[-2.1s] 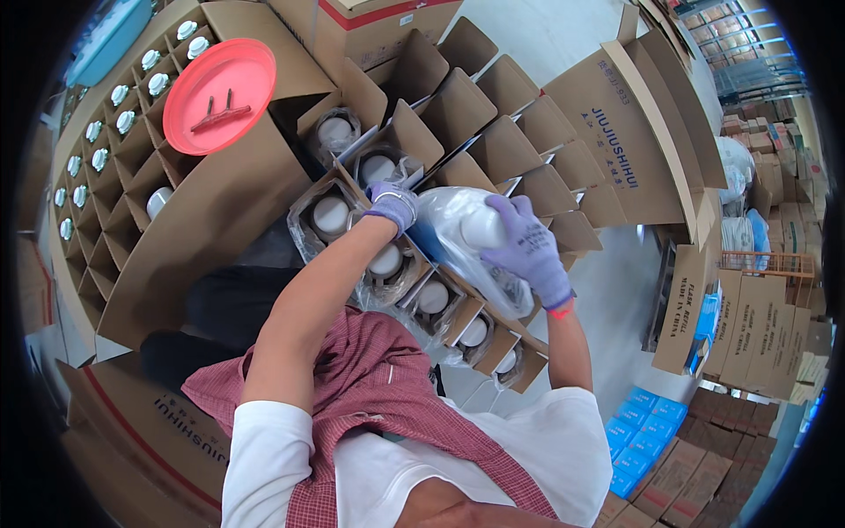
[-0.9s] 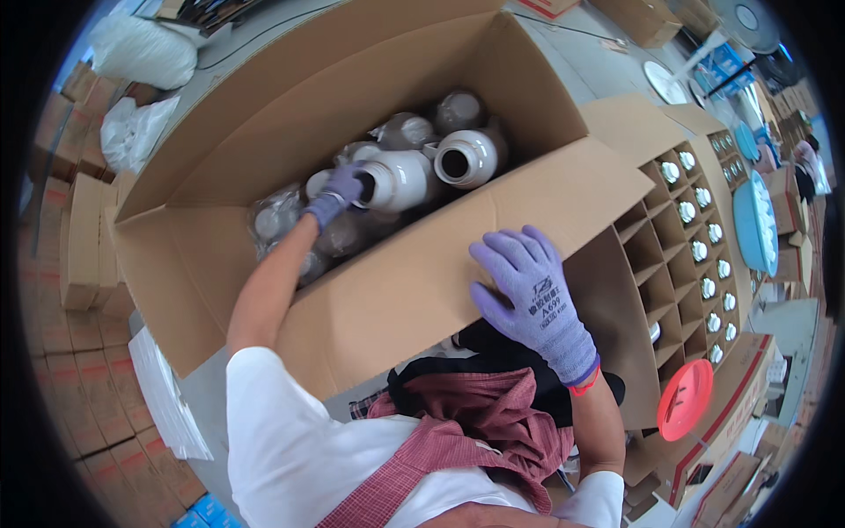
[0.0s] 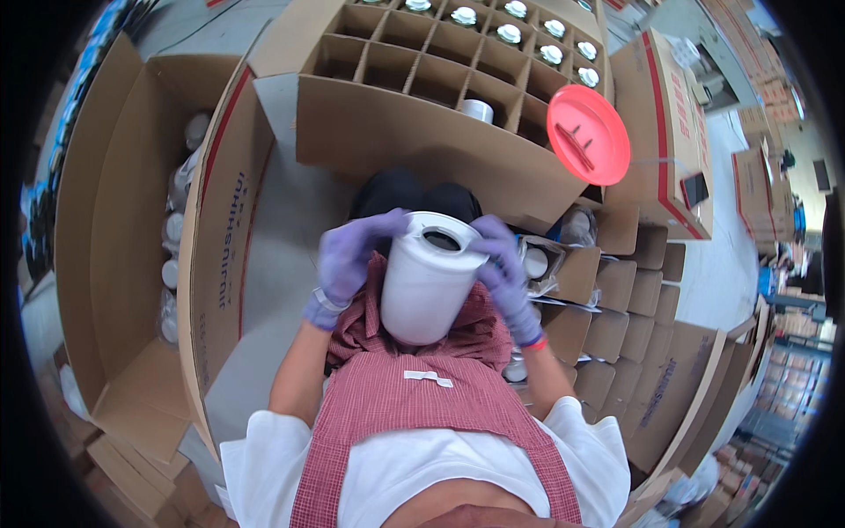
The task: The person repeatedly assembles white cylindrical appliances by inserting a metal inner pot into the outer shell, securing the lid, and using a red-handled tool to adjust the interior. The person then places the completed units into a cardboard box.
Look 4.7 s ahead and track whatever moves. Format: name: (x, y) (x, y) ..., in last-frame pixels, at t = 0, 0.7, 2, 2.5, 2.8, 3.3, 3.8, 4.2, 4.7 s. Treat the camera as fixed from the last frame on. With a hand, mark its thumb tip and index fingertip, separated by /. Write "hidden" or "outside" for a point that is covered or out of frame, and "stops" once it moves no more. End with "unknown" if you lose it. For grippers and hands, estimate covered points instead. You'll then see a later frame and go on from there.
white flask shell with handle: (428, 282) (428, 289) (423, 270) (423, 270) (423, 270) (368, 294) (354, 237) (383, 215) (414, 269)
white round base lid with black center: (441, 238) (446, 240) (472, 92) stops
silver inner flask liner: (508, 34) (508, 34) (508, 34) (520, 5) (458, 89) (432, 150) (405, 218) (473, 239) (426, 241)
left hand: (368, 221)/(396, 212) (367, 238)/(386, 199) (441, 129)/(440, 93) (430, 99)/(429, 79) (395, 77)/(386, 46) (318, 260)/(319, 227) (366, 276)/(359, 229) (331, 215)/(333, 184) (421, 257)/(417, 239)
right hand: (472, 265)/(474, 247) (484, 237)/(482, 210) (472, 60)/(492, 57) (541, 12)/outside (509, 128)/(524, 101) (440, 349)/(441, 309) (380, 264)/(404, 151) (431, 264)/(480, 193) (469, 108)/(456, 86)

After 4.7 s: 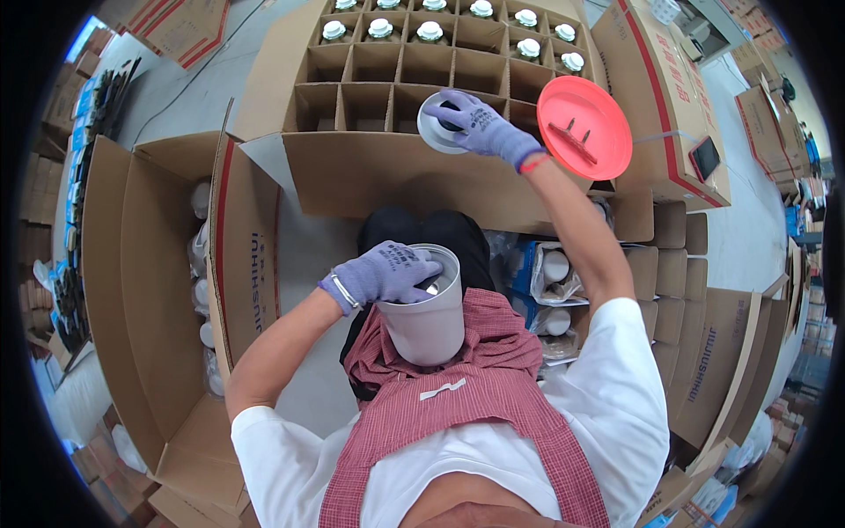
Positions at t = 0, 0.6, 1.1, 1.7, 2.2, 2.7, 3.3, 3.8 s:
white flask shell with handle: (425, 312) (428, 323) (428, 323) (428, 323) (427, 339) (429, 349) (432, 353) (440, 355)
white round base lid with black center: (446, 121) (445, 181) (420, 196) (424, 249) (424, 302) (422, 303) (430, 300) (439, 310)
left hand: (432, 295)/(427, 276) (459, 244)/(455, 174) (364, 175)/(425, 168) (412, 292)/(429, 246) (420, 335)/(432, 285) (418, 330)/(429, 292) (410, 306)/(410, 255) (427, 331)/(407, 281)
right hand: (448, 131)/(428, 114) (443, 193)/(425, 163) (434, 222)/(410, 186) (464, 214)/(459, 218) (422, 278)/(405, 259) (414, 290)/(391, 267) (419, 280)/(418, 261) (423, 300)/(407, 277)

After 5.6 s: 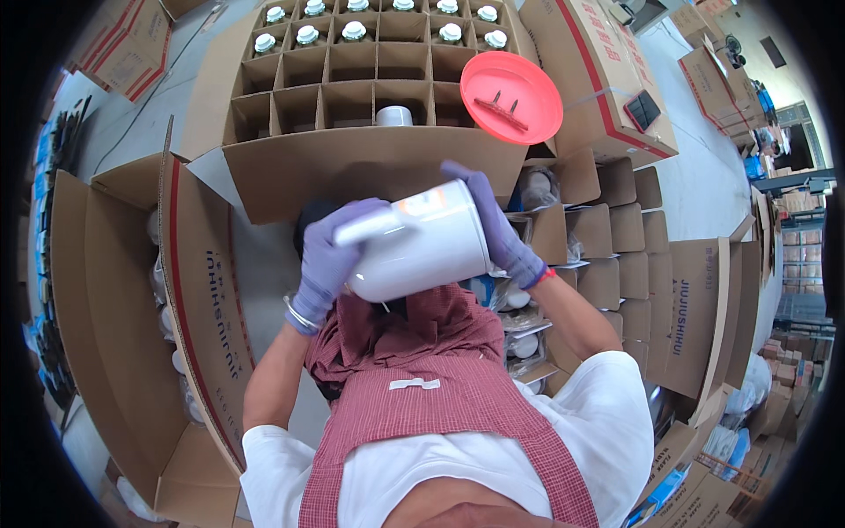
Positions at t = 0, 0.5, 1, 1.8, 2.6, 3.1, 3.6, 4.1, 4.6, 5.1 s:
white flask shell with handle: (416, 244) (405, 227) (369, 190) (373, 260) (276, 149) (274, 149) (282, 160) (373, 295) stops
white round base lid with black center: (473, 226) (461, 192) (389, 121) (430, 237) hidden hidden hidden (359, 250) hidden hidden
silver inner flask liner: hidden hidden hidden hidden (338, 211) (345, 165) hidden hidden hidden hidden
red-handled two-prong tool: (500, 114) (500, 114) (496, 109) (475, 248) (504, 111) stops
white cup-shaped cap: (393, 116) (393, 116) (393, 116) (393, 116) (393, 116) (381, 112) (367, 223) (390, 351) (391, 342) (391, 342)
large open cardboard box: (148, 323) (148, 323) (148, 323) (148, 323) (148, 323) (148, 323) (148, 323) (148, 323) (173, 367) (194, 354)
left hand: (372, 235)/(392, 213) (343, 210)/(359, 192) (304, 186)/(327, 178) (318, 218)/(338, 217) (269, 199)/(265, 175) (263, 192)/(286, 166) (285, 225)/(300, 198) (193, 376)/(176, 347) (227, 361)/(220, 370) (256, 361)/(241, 359)
right hand: (456, 192)/(450, 162) (444, 205)/(427, 153) (502, 117)/(506, 105) (466, 236)/(455, 218) (417, 112)/(418, 98) (380, 137)/(394, 81) (379, 220)/(369, 208) (371, 211)/(361, 212) (199, 255)/(169, 259) (248, 242)/(233, 242)

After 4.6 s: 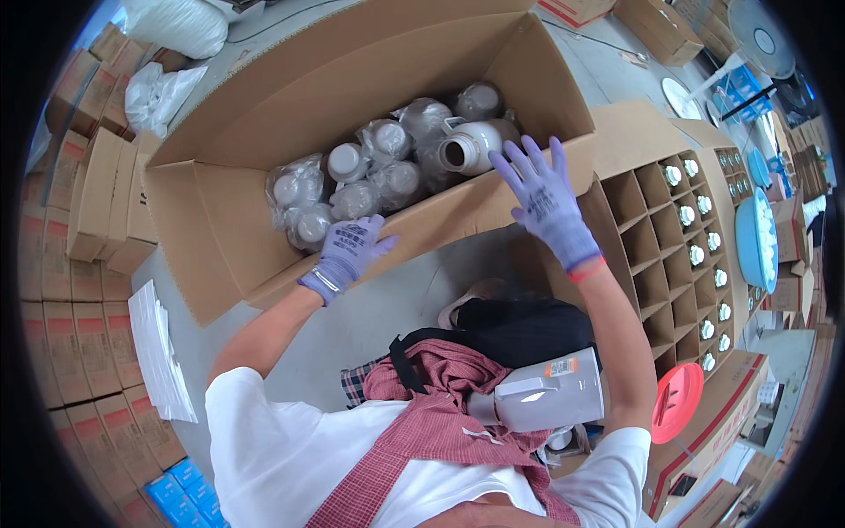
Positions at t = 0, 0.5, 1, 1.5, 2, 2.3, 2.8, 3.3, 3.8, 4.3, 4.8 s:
large open cardboard box: (363, 165) (383, 189) (390, 185) (387, 180) (383, 179) (384, 184) (376, 182) (387, 151) stops
clear plastic bag: (293, 185) (293, 185) (293, 185) (293, 185) (293, 185) (293, 185) (300, 185) (310, 162) (535, 229) (693, 333) (726, 417)
left hand: (396, 239)/(376, 226) (412, 278)/(399, 251) (238, 108)/(302, 82) (314, 167)/(341, 146) (394, 274)/(398, 250) (419, 280)/(419, 249) (326, 193)/(311, 178) (324, 169)/(318, 172) (482, 220)/(493, 206) (579, 223)/(579, 186) (647, 290)/(650, 279)
right hand: (518, 196)/(511, 161) (521, 231)/(514, 212) (515, 250)/(515, 239) (499, 225)/(499, 220) (505, 204)/(502, 199) (516, 223)/(509, 200) (518, 230)/(519, 196) (541, 260)/(546, 225) (553, 244)/(547, 226) (696, 312)/(690, 303) (621, 332)/(637, 323)

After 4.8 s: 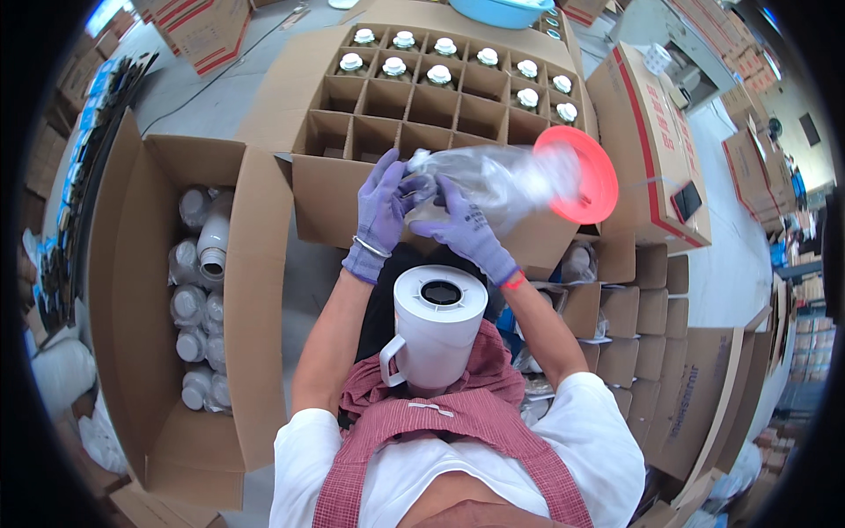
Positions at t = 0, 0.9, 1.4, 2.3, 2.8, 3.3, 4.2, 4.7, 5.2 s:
white flask shell with handle: (436, 330) (436, 330) (436, 330) (632, 365) (606, 421) hidden hidden hidden hidden
clear plastic bag: (495, 182) (400, 233) (431, 280) (620, 377) (601, 435) hidden hidden hidden hidden
white flask shell with handle: (216, 238) (216, 238) (216, 238) (216, 238) (216, 238) (216, 238) (281, 217) (422, 359) (424, 353)
white round base lid with black center: hidden hidden hidden hidden hidden hidden (310, 126) (444, 315) (431, 299)
left hand: (390, 170)/(395, 154) (344, 206)/(351, 193) (364, 305)/(370, 282) (533, 462)/(555, 458) (459, 325)/(478, 312) (161, 318)/(166, 310) (274, 307)/(230, 268) (398, 308)/(418, 295) (409, 312)/(416, 271)
right hand: (425, 215)/(434, 189) (488, 265)/(473, 250) (487, 292)/(489, 284) (631, 434)/(639, 418) (616, 418)/(631, 420) (626, 353)/(631, 354) (415, 215)/(423, 167) (473, 330)/(469, 308) (481, 310)/(475, 281)

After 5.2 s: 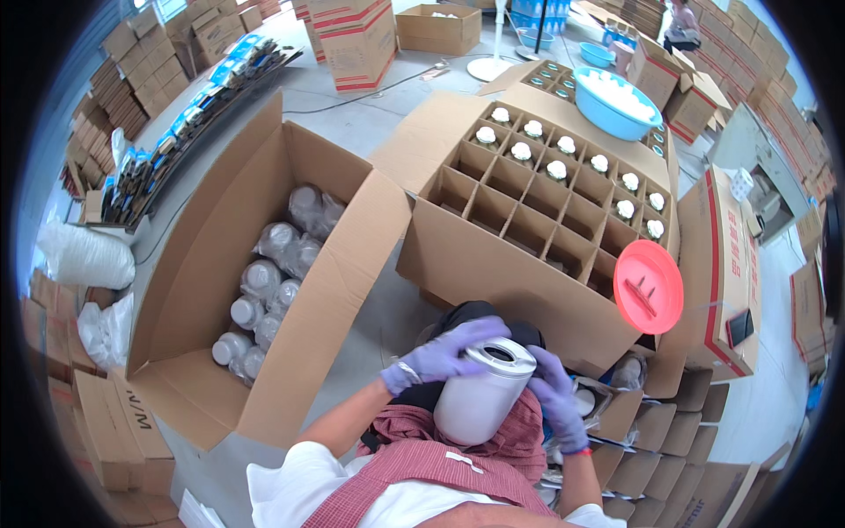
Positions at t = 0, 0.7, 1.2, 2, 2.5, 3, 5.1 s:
white flask shell with handle: (478, 396) (493, 377) (498, 346) (498, 375) (440, 405) (458, 351) (487, 381)
white round base lid with black center: (499, 355) (541, 264) (566, 231) (566, 231) (566, 231) (566, 231) (540, 283)
silver inner flask liner: (625, 210) (625, 210) (621, 212) (523, 265) (504, 300) (486, 332) (495, 363)
left hand: (478, 359)/(495, 327) (519, 354)/(541, 327) (518, 375)/(529, 347) (510, 292)/(504, 207) (379, 355)/(397, 351) (401, 359)/(413, 339) (532, 328)/(556, 286)
right hand: (536, 379)/(539, 353) (544, 268)/(550, 243) (609, 203)/(619, 197) (565, 293)/(543, 295) (486, 445)/(490, 416) (471, 374)/(501, 302) (549, 277)/(532, 265)

